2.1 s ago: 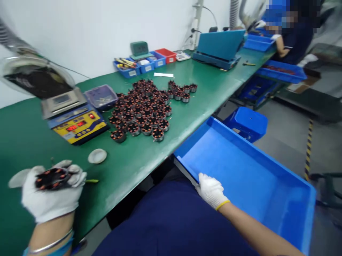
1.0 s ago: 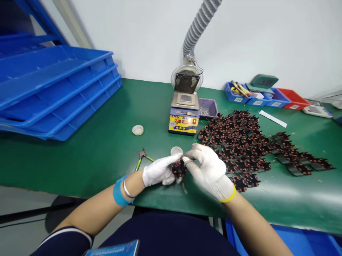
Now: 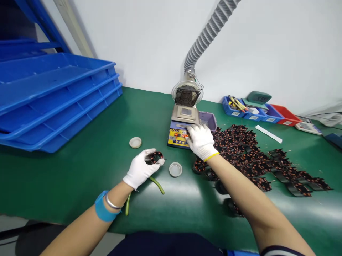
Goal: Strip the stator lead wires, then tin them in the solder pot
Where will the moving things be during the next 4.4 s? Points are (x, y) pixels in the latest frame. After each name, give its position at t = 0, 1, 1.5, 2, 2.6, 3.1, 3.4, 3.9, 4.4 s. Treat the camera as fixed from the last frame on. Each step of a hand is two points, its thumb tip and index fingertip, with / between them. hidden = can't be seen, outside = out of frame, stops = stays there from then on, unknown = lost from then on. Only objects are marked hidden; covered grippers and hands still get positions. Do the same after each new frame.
flat metal scraper: (184, 128) (192, 104) (193, 106) (193, 108) (192, 108) (189, 109) (190, 111) (190, 111) (195, 113)
left hand: (163, 160)/(156, 151) (159, 155)/(150, 143) stops
right hand: (188, 137)/(187, 126) (195, 105)/(195, 103) unknown

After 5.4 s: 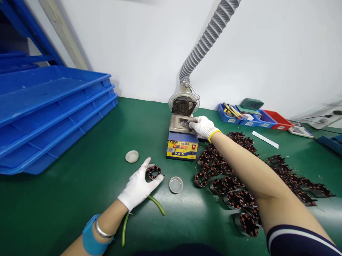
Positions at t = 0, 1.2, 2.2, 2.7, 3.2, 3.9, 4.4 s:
black stator with copper windings: (154, 173) (155, 173) (154, 173) (155, 173) (154, 172) (156, 172) (159, 188)
flat metal scraper: (186, 122) (192, 122) (189, 123) (207, 119) (206, 129) (188, 138) (191, 138)
left hand: (160, 174)/(149, 158) (160, 174)/(149, 158) (160, 175)/(150, 158) (160, 175)/(149, 158) (161, 174)/(149, 158) (163, 175)/(155, 165) (169, 192)/(159, 181)
right hand: (191, 125)/(188, 124) (197, 124)/(195, 123) (192, 125)/(190, 124) (212, 123)/(211, 121) (212, 132)/(210, 127) (191, 149)/(189, 141) (171, 200)/(168, 192)

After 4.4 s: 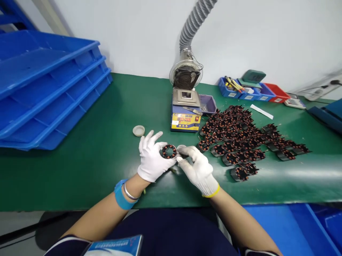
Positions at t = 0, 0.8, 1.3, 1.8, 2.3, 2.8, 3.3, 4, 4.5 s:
black stator with copper windings: (169, 151) (200, 219) (202, 194) (198, 170) (208, 160) (207, 168) (210, 173) (199, 150) (191, 150)
green-handled wire cutters: (154, 161) (154, 161) (154, 161) (154, 161) (154, 161) (154, 161) (154, 161) (163, 164) (153, 149)
left hand: (178, 154)/(168, 147) (176, 176)/(178, 187) (207, 184)/(212, 183) (198, 145)/(203, 163) (198, 174)/(182, 181) (185, 144)/(179, 147) (203, 172)/(192, 177) (174, 165)/(164, 152) (145, 159)/(148, 154)
right hand: (181, 159)/(178, 153) (219, 225)/(212, 223) (251, 181)/(245, 178) (197, 179)/(194, 156) (204, 166)/(210, 153) (201, 174)/(208, 158) (204, 177)/(210, 160) (195, 158)/(197, 144) (193, 156)/(189, 144)

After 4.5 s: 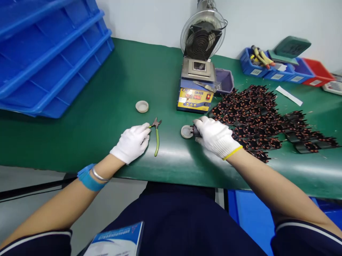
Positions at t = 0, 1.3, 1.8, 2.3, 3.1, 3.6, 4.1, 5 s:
black stator with copper windings: (197, 130) (216, 47) (215, 40) (206, 46) outside (292, 193) (315, 199) hidden
black stator with copper windings: (246, 159) (246, 159) (246, 159) (246, 159) (246, 159) (246, 159) (246, 159) (189, 145)
green-handled wire cutters: (156, 127) (159, 105) (159, 105) (159, 105) (159, 105) hidden hidden (161, 105)
left hand: (147, 136)/(150, 132) (179, 122)/(179, 113) (178, 118)/(177, 115) (175, 116)/(172, 113) unknown
right hand: (198, 137)/(196, 124) (216, 42)/(219, 43) (211, 47)/(218, 35) (196, 57)/(205, 46) outside (288, 189)/(299, 195) (293, 193)/(330, 211) (193, 156)/(201, 137)

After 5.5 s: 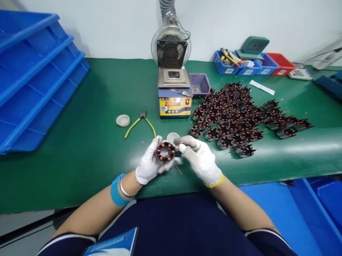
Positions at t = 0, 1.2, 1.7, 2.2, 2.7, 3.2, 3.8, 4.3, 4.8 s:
black stator with copper windings: (166, 152) (177, 158) (177, 151) (188, 159) (189, 156) (189, 157) (182, 139) (181, 134) (173, 136)
left hand: (159, 135)/(177, 152) (179, 160)/(186, 155) (182, 171)/(169, 138) (179, 159)/(170, 165) (175, 157)/(165, 167) (161, 139)/(158, 144) (152, 125)/(151, 132) (153, 124)/(152, 132) (158, 133)/(159, 129)
right hand: (179, 146)/(176, 143) (194, 157)/(189, 160) (170, 168)/(173, 143) (185, 162)/(184, 148) (186, 160)/(188, 146) (186, 162)/(188, 146) (181, 145)/(180, 130) (182, 140)/(180, 124) (179, 135)/(173, 130)

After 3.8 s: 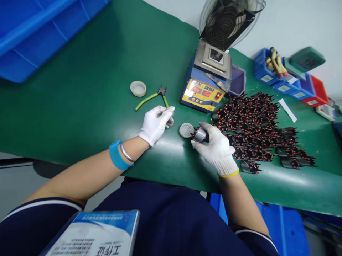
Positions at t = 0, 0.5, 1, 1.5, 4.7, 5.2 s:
black stator with copper windings: (200, 134) (202, 129) (192, 127) hidden (312, 233) (312, 233)
black stator with copper windings: (212, 131) (212, 131) (212, 131) (212, 131) (185, 143) (175, 142)
left hand: (174, 107)/(170, 115) (176, 107)/(171, 115) (175, 119)/(175, 114) (170, 112)/(166, 103) (188, 134)/(191, 140) (183, 124)/(191, 151)
right hand: (194, 140)/(199, 124) (199, 136)/(205, 117) (198, 129)/(192, 121) unknown

